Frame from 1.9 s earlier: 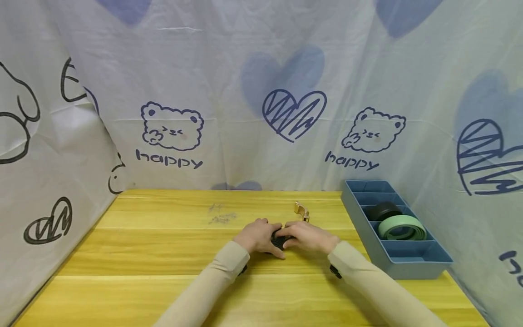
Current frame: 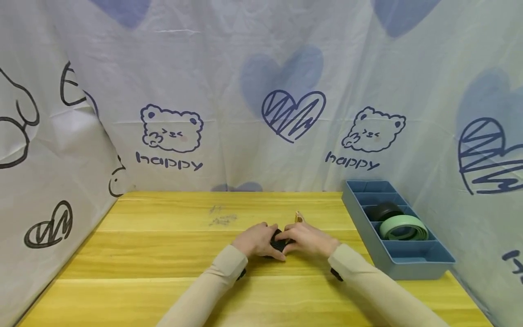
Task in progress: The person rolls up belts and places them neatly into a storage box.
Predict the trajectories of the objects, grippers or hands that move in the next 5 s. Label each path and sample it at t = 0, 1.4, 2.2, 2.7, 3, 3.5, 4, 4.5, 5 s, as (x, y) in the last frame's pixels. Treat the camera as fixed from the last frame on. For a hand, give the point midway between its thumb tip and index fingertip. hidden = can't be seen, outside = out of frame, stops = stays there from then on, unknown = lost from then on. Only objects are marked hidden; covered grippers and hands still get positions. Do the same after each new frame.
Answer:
black belt with gold buckle: (279, 243) (275, 238) (274, 235) (275, 233) (274, 233) (276, 225) (292, 220) (302, 219) (324, 218)
left hand: (279, 240) (274, 236) (273, 235) (273, 230) (273, 229) (277, 218) (294, 212) (305, 207) (324, 207)
right hand: (274, 242) (276, 226) (272, 228) (271, 229) (270, 231) (270, 221) (283, 213) (292, 210) (313, 211)

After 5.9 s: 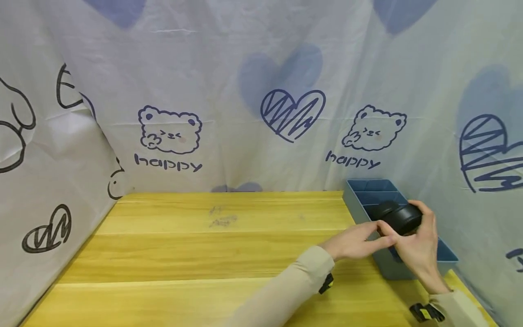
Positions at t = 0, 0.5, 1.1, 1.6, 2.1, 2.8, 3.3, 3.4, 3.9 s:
black belt with gold buckle: (401, 219) (420, 230) (411, 234) (406, 236) (404, 236) (408, 239) (416, 250) stops
left hand: (382, 233) (383, 252) (383, 256) (383, 257) (382, 258) (380, 258) (343, 249) (335, 245) unknown
right hand: (388, 210) (406, 218) (402, 225) (397, 227) (397, 227) (393, 228) (347, 231) (341, 232) unknown

